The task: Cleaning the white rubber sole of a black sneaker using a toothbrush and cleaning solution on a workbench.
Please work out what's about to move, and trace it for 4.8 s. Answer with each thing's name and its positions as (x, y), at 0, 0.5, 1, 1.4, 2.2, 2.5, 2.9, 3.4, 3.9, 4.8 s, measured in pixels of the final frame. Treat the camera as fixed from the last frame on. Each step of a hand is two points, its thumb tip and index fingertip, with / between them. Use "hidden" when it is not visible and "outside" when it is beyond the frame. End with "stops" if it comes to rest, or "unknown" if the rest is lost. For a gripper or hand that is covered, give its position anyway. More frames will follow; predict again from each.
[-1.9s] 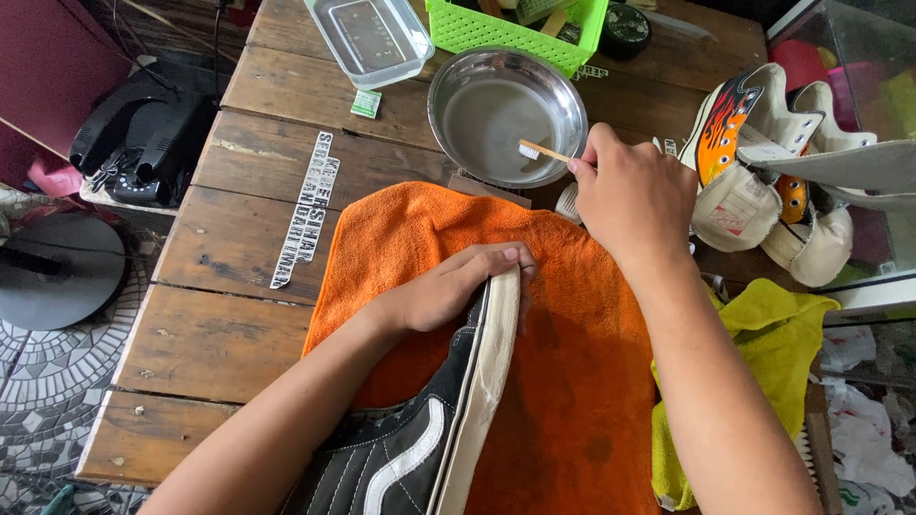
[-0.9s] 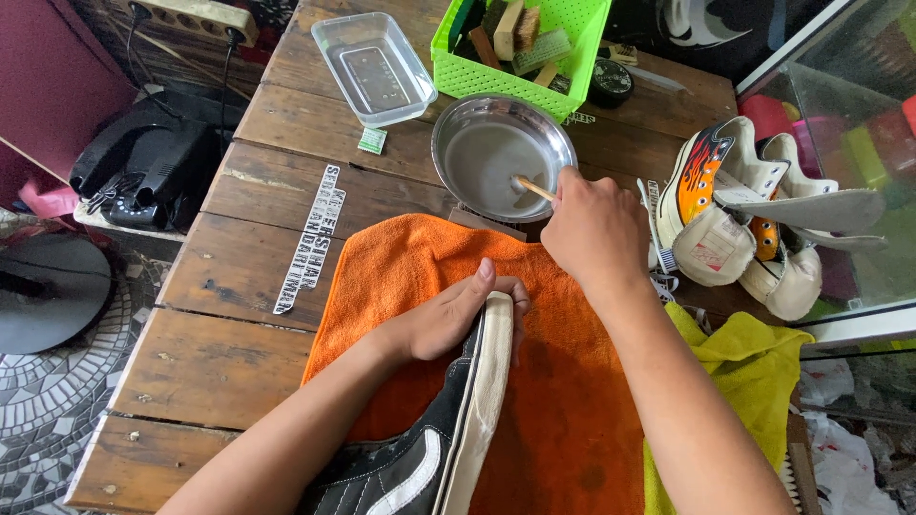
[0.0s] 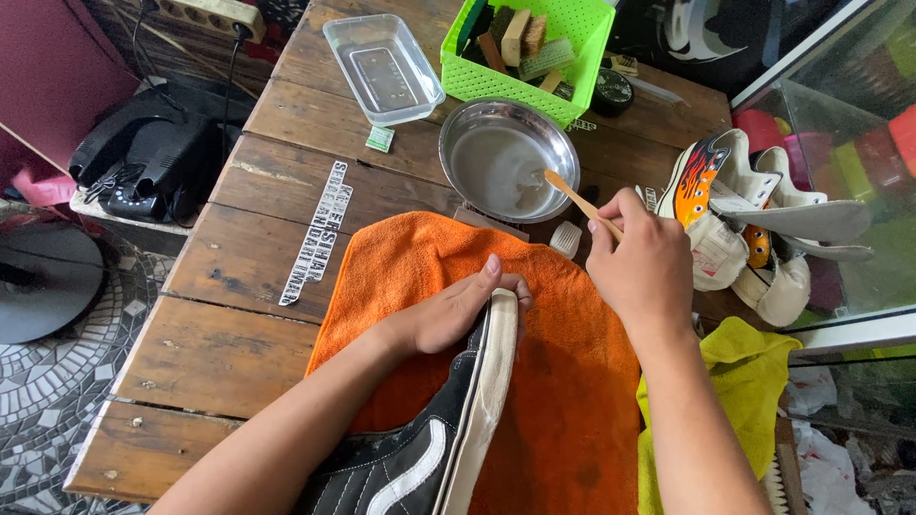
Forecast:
black high-top sneaker: (434, 432) (431, 434) (430, 431) (436, 428) (424, 444) (424, 447) (424, 447) (414, 443) stops
wooden toothbrush: (590, 210) (588, 223) (599, 230) (631, 285) (559, 377) (540, 371) (544, 347) (535, 366) (538, 390) (536, 361)
left hand: (495, 244)/(524, 315) (527, 257)/(526, 318) (517, 269)/(525, 313) (516, 267)/(520, 316) (509, 292)/(496, 320) (510, 297)/(491, 317) stops
right hand: (597, 224)/(600, 223) (604, 231)/(610, 239) (610, 238)/(618, 236) (646, 287)/(632, 291) (550, 401)/(570, 372) (522, 399)/(552, 368) (526, 363)/(556, 345) (512, 390)/(547, 364) (508, 428)/(545, 385) (511, 379)/(556, 361)

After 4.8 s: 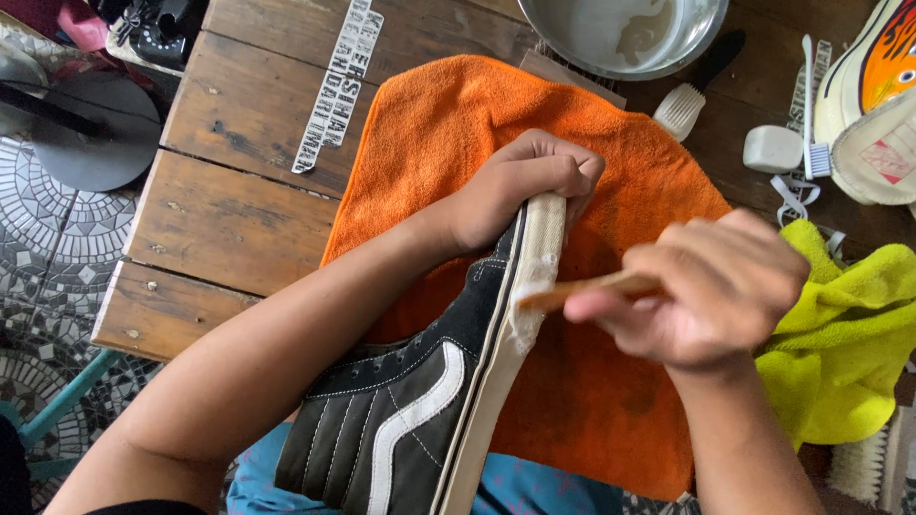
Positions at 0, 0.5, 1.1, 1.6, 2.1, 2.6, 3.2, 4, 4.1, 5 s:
black high-top sneaker: (437, 366) (439, 367) (441, 365) (433, 359) (441, 366) (441, 365) (440, 368) (457, 374) (455, 377) (468, 379)
wooden toothbrush: (608, 285) (599, 324) (608, 284) (596, 311) (605, 309) (611, 288) (596, 338) (621, 330) (643, 284) (659, 308)
left hand: (589, 185)/(555, 209) (594, 187)/(559, 215) (594, 186)/(560, 212) (587, 183)/(556, 212) (596, 186)/(560, 217) (596, 186)/(559, 211) (601, 184)/(560, 211) (614, 187)/(577, 223) (617, 183)/(576, 218) (627, 170)/(598, 237)
right hand: (569, 308)/(636, 287) (556, 357)/(622, 309) (573, 307)/(636, 277) (559, 346)/(615, 300) (570, 347)/(625, 300) (583, 318)/(642, 284) (547, 385)/(612, 322) (577, 370)/(637, 315) (604, 308)/(675, 277) (624, 338)/(673, 307)

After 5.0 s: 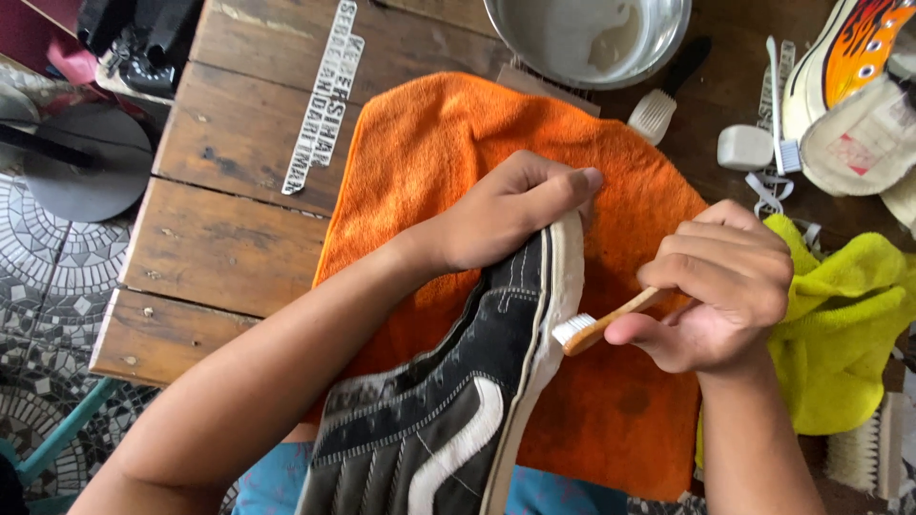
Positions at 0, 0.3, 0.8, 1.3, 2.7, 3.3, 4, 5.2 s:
black high-top sneaker: (458, 383) (459, 381) (430, 385) (403, 397) (387, 404) (378, 400) (392, 409) (352, 399)
wooden toothbrush: (637, 303) (625, 305) (600, 313) (574, 356) (592, 300) (582, 297) (572, 317) (540, 325)
left hand: (597, 174)/(576, 239) (595, 185)/(524, 214) (584, 210)/(510, 256) (575, 251)/(499, 245) (559, 262)/(523, 286) (561, 258)/(528, 288) (564, 265)/(515, 276) (539, 250)/(513, 277)
right hand: (604, 334)/(652, 302) (595, 339)/(638, 305) (573, 348)/(603, 318) (537, 395)/(581, 348) (555, 326)/(603, 296) (550, 330)/(590, 303) (542, 344)/(583, 314) (514, 352)/(558, 330)

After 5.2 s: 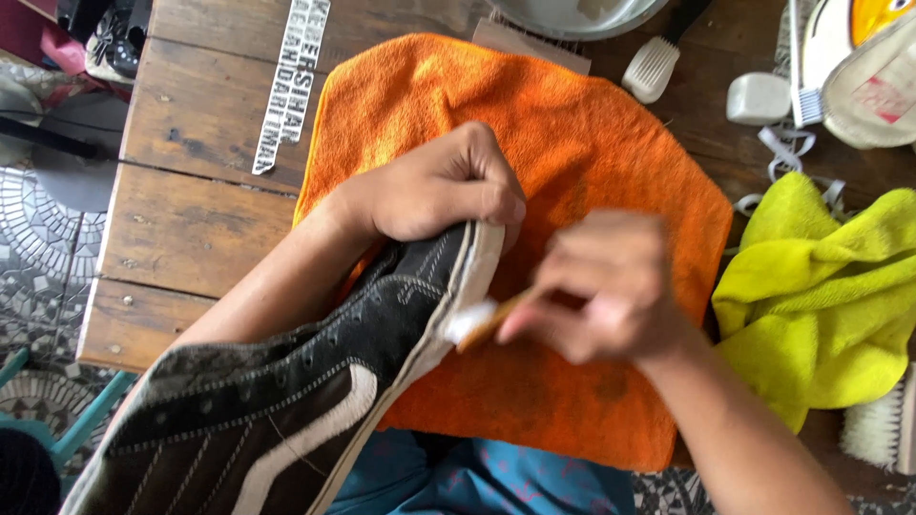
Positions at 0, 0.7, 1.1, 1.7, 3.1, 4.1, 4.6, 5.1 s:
wooden toothbrush: (521, 300) (547, 248) (501, 320) (500, 329) (520, 284) (504, 305) (498, 332) (536, 275)
left hand: (518, 219)/(493, 250) (507, 199)/(503, 242) (544, 212)/(461, 226) (540, 209)/(463, 224) (517, 183)/(489, 229) (522, 184)/(495, 229) (529, 205)/(466, 219) (528, 200)/(484, 233)
right hand: (491, 330)/(542, 305) (509, 274)/(563, 256) (477, 348)/(534, 319) (477, 357)/(541, 323) (492, 303)/(548, 294) (474, 335)/(532, 303) (464, 369)/(526, 326) (502, 303)/(540, 265)

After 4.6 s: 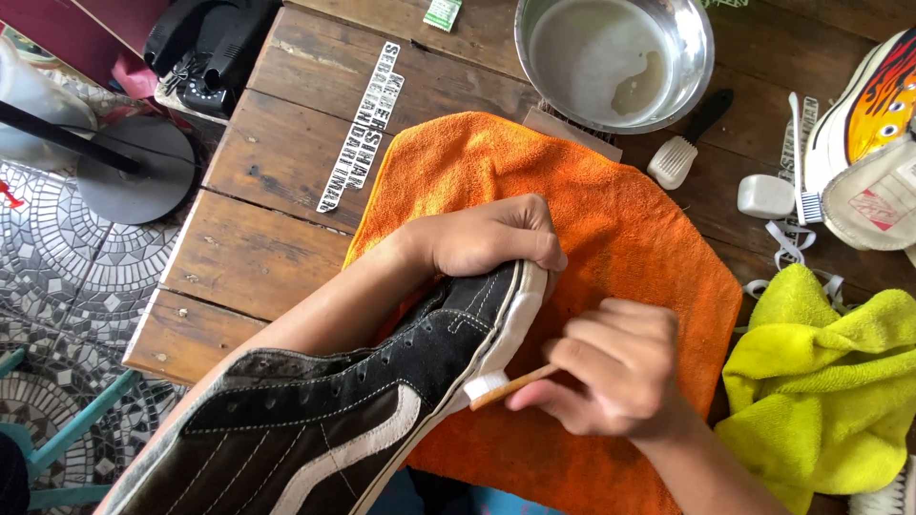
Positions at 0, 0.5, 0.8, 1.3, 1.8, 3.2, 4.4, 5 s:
wooden toothbrush: (535, 376) (575, 328) (572, 326) (586, 311) (544, 348) (544, 305) (561, 341) (544, 325)
left hand: (568, 266)/(510, 271) (568, 261)/(524, 286) (566, 255)/(531, 292) (568, 270)/(524, 294) (555, 259)/(550, 264) (570, 255)/(493, 249) (569, 258)/(509, 267) (562, 248)/(497, 255)
right hand: (505, 406)/(559, 374) (546, 349)/(577, 320) (543, 353)/(577, 319) (555, 328)/(585, 298) (550, 349)/(553, 368) (554, 304)/(552, 330) (545, 358)/(562, 328) (557, 330)/(555, 307)

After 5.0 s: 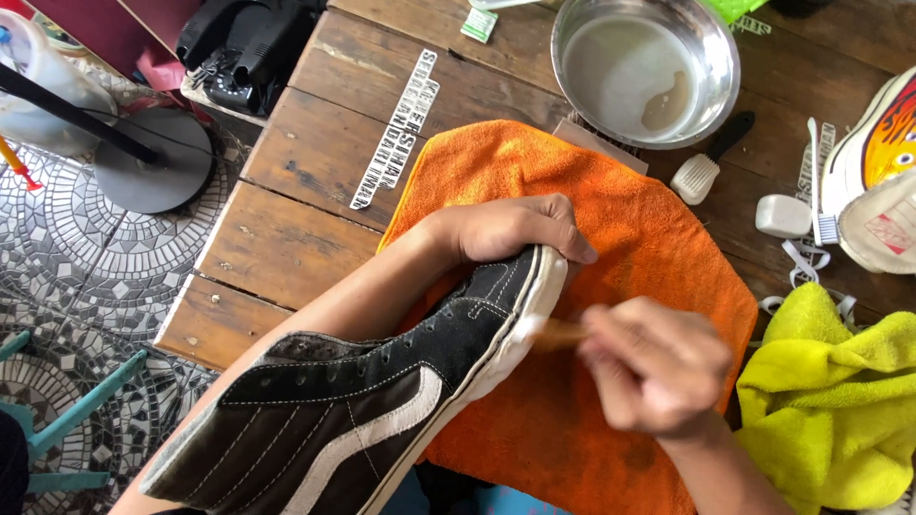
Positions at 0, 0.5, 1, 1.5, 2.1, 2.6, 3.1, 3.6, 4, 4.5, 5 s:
wooden toothbrush: (572, 332) (590, 310) (595, 303) (582, 314) (552, 358) (524, 387) (532, 380) (534, 374) (558, 347) (558, 345) (571, 339)
left hand: (594, 258)/(531, 262) (599, 259)/(528, 262) (578, 256)/(544, 288) (595, 259)/(529, 265) (595, 261)/(535, 276) (594, 255)/(558, 286) (592, 259)/(552, 289) (592, 255)/(555, 291) (598, 258)/(566, 295) (594, 258)/(553, 297) (588, 275)/(525, 279)
right hand: (585, 337)/(584, 315) (594, 317)/(597, 293) (605, 307)/(600, 291) (586, 319)/(590, 301) (565, 358)/(562, 351) (537, 392)/(534, 385) (542, 382)/(546, 367) (544, 375)/(550, 351) (568, 345)/(576, 320) (573, 344)/(566, 331) (580, 344)/(577, 332)

